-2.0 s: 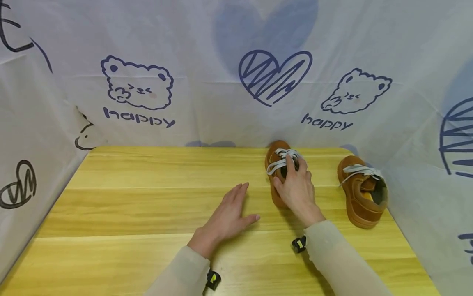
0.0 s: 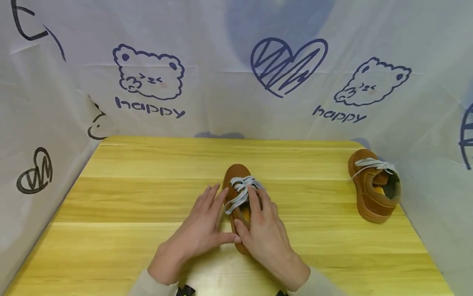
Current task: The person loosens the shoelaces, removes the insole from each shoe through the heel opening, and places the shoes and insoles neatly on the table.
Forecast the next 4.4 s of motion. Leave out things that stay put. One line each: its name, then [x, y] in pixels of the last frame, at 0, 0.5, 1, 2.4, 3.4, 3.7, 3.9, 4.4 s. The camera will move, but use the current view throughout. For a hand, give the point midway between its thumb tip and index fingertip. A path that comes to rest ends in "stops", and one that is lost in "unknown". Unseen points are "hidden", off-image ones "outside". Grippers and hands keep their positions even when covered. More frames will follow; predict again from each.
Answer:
brown leather shoe: [242, 206] [236, 209] [233, 211] stops
light gray shoelace: [244, 186] [237, 190] [236, 190] [236, 187] [236, 186] [231, 187] [230, 188] [227, 189]
yellow insole: [247, 215] [240, 221] [235, 221] stops
left hand: [233, 208] [231, 216] [226, 214] [234, 196] [225, 189] [218, 191] [210, 190] [180, 187]
right hand: [241, 200] [237, 207] [234, 211] [243, 196] stops

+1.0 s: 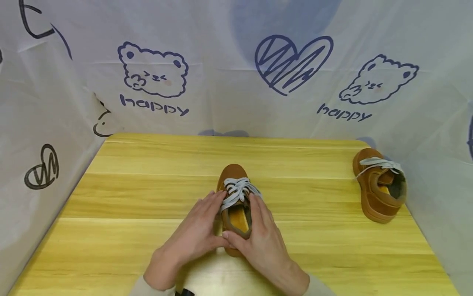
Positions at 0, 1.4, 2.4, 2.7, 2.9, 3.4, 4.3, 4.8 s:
light gray shoelace: [239, 188] [240, 185] [240, 185] [235, 185] [234, 186] [231, 187] stops
left hand: [229, 212] [237, 194] [228, 187] [221, 189] [214, 188] [184, 185] [139, 173] [130, 168]
right hand: [237, 209] [246, 194] stops

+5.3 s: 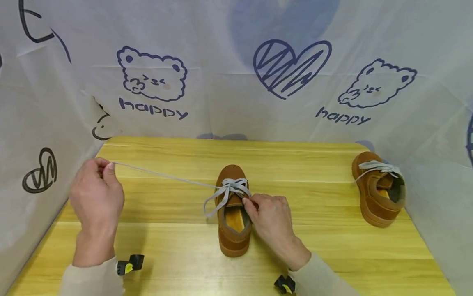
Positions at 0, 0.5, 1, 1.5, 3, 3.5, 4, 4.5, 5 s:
left hand: [122, 163] [150, 178] [170, 190] [193, 197] [209, 205] [211, 200] [219, 186] [232, 188] [225, 189]
right hand: [245, 201] [245, 198] [241, 180] [236, 182] [306, 171] [293, 178] [257, 183] [241, 187] [245, 186]

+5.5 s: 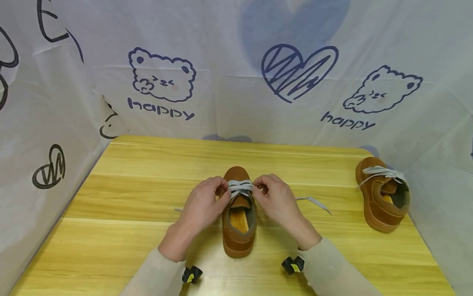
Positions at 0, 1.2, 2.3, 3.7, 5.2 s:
light gray shoelace: [239, 188] [238, 188] [238, 189] [239, 190] [249, 188]
left hand: [229, 189] [206, 180] [165, 174] [168, 183] [226, 194]
right hand: [251, 185] [274, 179] [301, 174] [298, 182] [257, 195]

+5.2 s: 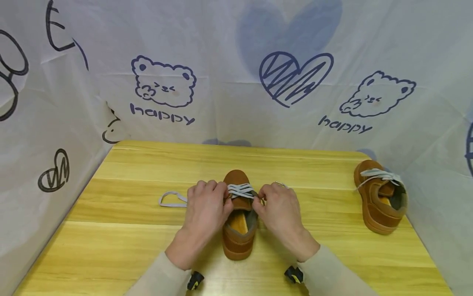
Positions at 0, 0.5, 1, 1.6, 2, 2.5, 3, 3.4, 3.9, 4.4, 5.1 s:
yellow insole: [238, 223] [238, 223] [238, 223] [238, 223] [238, 223] [238, 223] [238, 223] [242, 216] [245, 213] [241, 214] [239, 215]
left hand: [225, 197] [216, 200] [225, 201] [217, 202] [224, 198] [235, 202] [233, 186] [235, 186] [238, 183] stops
right hand: [256, 197] [263, 198] [258, 201] [266, 199] [263, 200] [257, 202] [256, 202] [257, 200] [258, 197] [255, 200] [255, 200]

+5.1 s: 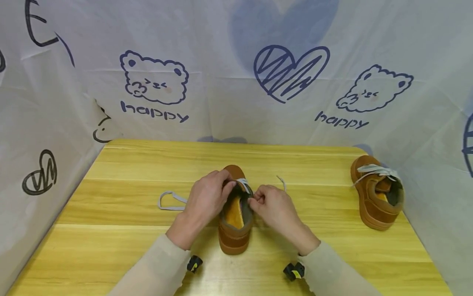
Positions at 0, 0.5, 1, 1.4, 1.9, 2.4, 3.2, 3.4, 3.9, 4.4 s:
left hand: [232, 181] [230, 186] [222, 191] [236, 204] [236, 218] [235, 220] [236, 219] [237, 214] [238, 205] [226, 206]
right hand: [251, 199] [243, 187] [246, 186] stops

